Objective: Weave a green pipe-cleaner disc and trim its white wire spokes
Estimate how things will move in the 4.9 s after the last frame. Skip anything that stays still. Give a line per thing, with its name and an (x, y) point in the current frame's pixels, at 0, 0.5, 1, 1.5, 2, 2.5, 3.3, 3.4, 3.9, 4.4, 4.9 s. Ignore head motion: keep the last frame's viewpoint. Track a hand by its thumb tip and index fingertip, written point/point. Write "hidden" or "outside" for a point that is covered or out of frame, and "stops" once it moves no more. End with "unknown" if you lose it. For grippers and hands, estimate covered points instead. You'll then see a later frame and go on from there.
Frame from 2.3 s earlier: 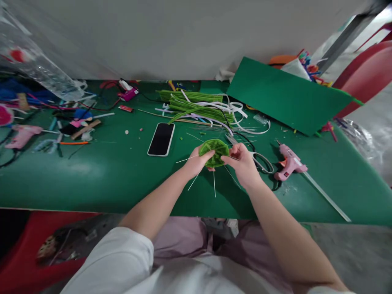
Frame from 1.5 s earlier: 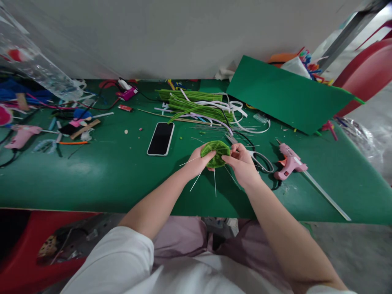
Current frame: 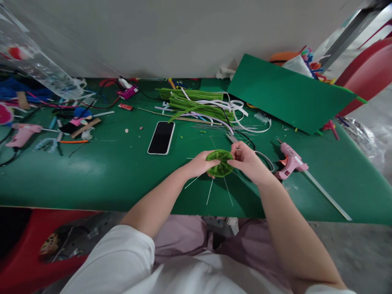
green pipe-cleaner disc with white wire spokes: (220, 163) (219, 159) (221, 159) (221, 155) (223, 154) (226, 152) (227, 151) (226, 151) (224, 155) (227, 171) (218, 149)
left hand: (224, 161)/(227, 156) (221, 158)/(223, 154) (217, 150)/(215, 150) (215, 147)/(210, 151) (214, 148)/(211, 152) (218, 155)/(211, 165) (220, 158)/(218, 149) (220, 159)/(219, 149) (222, 153)/(220, 147) (218, 167)/(227, 156) (213, 147)/(211, 139)
right hand: (229, 162)/(233, 153) (228, 158)/(229, 152) (230, 155)/(233, 156) (225, 157)/(220, 148) (224, 156)/(221, 152) (227, 152)/(225, 147) (230, 151)/(227, 142) (229, 152)/(227, 142) (225, 156)/(222, 153) (227, 170)/(227, 170) (229, 155)/(225, 147)

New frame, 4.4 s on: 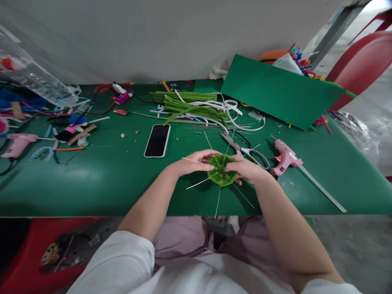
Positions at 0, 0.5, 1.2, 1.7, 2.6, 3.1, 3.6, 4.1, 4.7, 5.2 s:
green pipe-cleaner disc with white wire spokes: (222, 170) (213, 149) (220, 151) (220, 152) (223, 154) (223, 153) (224, 154) (225, 157) (222, 165) (219, 164)
left hand: (213, 167)/(222, 156) (209, 148)/(206, 139) (212, 152)/(211, 140) (212, 153)/(209, 146) (211, 153)/(209, 151) (210, 151)/(208, 151) (211, 152)/(211, 156) (213, 155)/(210, 160) (214, 154)/(210, 160) (216, 164)/(220, 153)
right hand: (223, 169)/(223, 170) (223, 154)/(220, 147) (224, 152)/(221, 146) (223, 152)/(220, 149) (225, 154)/(222, 151) (225, 153)/(222, 152) (225, 154)/(223, 153) (226, 158)/(222, 157) (225, 164)/(219, 164) (220, 163)/(217, 162)

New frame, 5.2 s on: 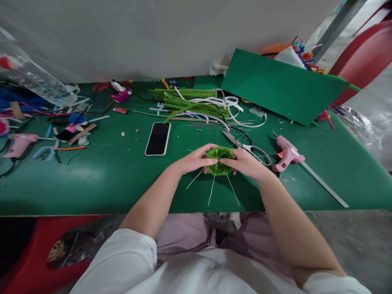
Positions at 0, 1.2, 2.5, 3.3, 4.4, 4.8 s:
green pipe-cleaner disc with white wire spokes: (220, 161) (217, 159) (238, 129) (217, 140) (219, 144) (219, 146)
left hand: (217, 161)/(221, 150) (212, 159)/(220, 150) (187, 131)/(192, 143) (207, 142)/(205, 131) (210, 151)/(209, 131) (206, 145)/(206, 140)
right hand: (221, 160)/(218, 159) (225, 158)/(219, 145) (248, 139)/(252, 121) (228, 153)/(221, 137) (233, 146)/(232, 147) (232, 147)/(232, 147)

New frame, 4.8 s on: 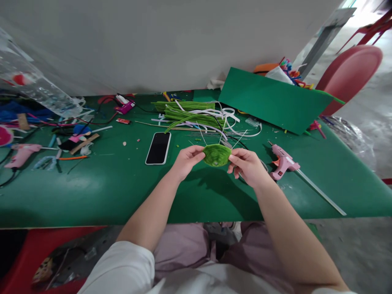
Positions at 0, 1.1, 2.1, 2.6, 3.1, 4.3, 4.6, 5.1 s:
green pipe-cleaner disc with white wire spokes: (217, 155) (217, 158) (235, 133) (239, 134) (240, 132) (243, 130) (253, 121) (235, 117)
left hand: (205, 154)/(205, 150) (212, 161)/(209, 158) (232, 142)/(232, 129) (236, 143)/(236, 130) (233, 142)/(239, 116) (234, 138)/(233, 95) (217, 116)/(215, 100) (232, 126)/(219, 97)
right hand: (229, 157)/(229, 156) (226, 158)/(229, 159) (244, 138)/(242, 139) (247, 141)/(247, 141) (250, 140)/(248, 140) (254, 137)/(252, 136) (268, 126)/(269, 131) (261, 128)/(252, 131)

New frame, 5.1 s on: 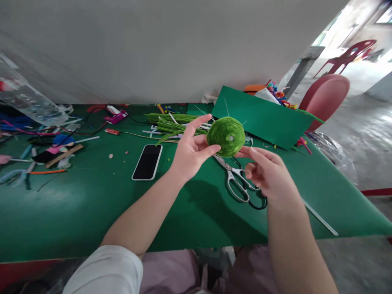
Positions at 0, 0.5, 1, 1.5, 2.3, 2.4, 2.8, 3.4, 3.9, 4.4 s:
green pipe-cleaner disc with white wire spokes: (226, 136) (234, 154) (231, 155) (231, 154) (233, 153) (233, 153) (242, 143) (229, 152) (231, 162) (231, 162)
left hand: (222, 147)/(210, 117) (228, 161)/(227, 127) (230, 161)/(226, 124) (228, 161)/(226, 128) (224, 163)/(228, 131) (223, 161)/(229, 130) (224, 154)/(224, 130) (220, 156)/(222, 126) (227, 171)/(232, 133) (225, 168)/(233, 134)
right hand: (251, 149)/(243, 150) (242, 159)/(240, 161) (240, 159)/(239, 161) (241, 157)/(239, 159) (245, 156)/(241, 155) (245, 155)/(242, 156) (256, 144)/(257, 151) (260, 149)/(258, 148) (242, 164)/(240, 163) (240, 164)/(238, 163)

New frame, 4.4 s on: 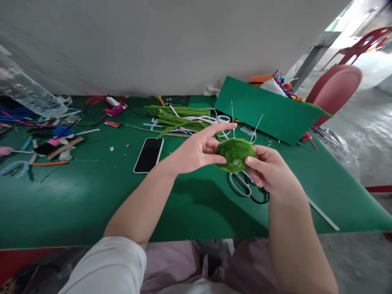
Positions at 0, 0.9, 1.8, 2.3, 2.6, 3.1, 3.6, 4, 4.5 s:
green pipe-cleaner disc with white wire spokes: (235, 155) (236, 156) (231, 156) (231, 153) (240, 142) (235, 144) (235, 144) (233, 145) (236, 144)
left hand: (229, 162)/(239, 126) (223, 162)/(234, 123) (229, 168)/(233, 117) (224, 161)/(233, 117) (219, 148)/(223, 118) (229, 148)/(230, 120) (229, 149)/(231, 118) stops
right hand: (245, 158)/(242, 157) (261, 154)/(252, 150) (247, 154)/(243, 154) (243, 156)/(241, 156) (254, 145)/(251, 146) (247, 147)/(243, 146) (247, 148)/(244, 147) (244, 149)/(241, 149) (249, 146)/(246, 147)

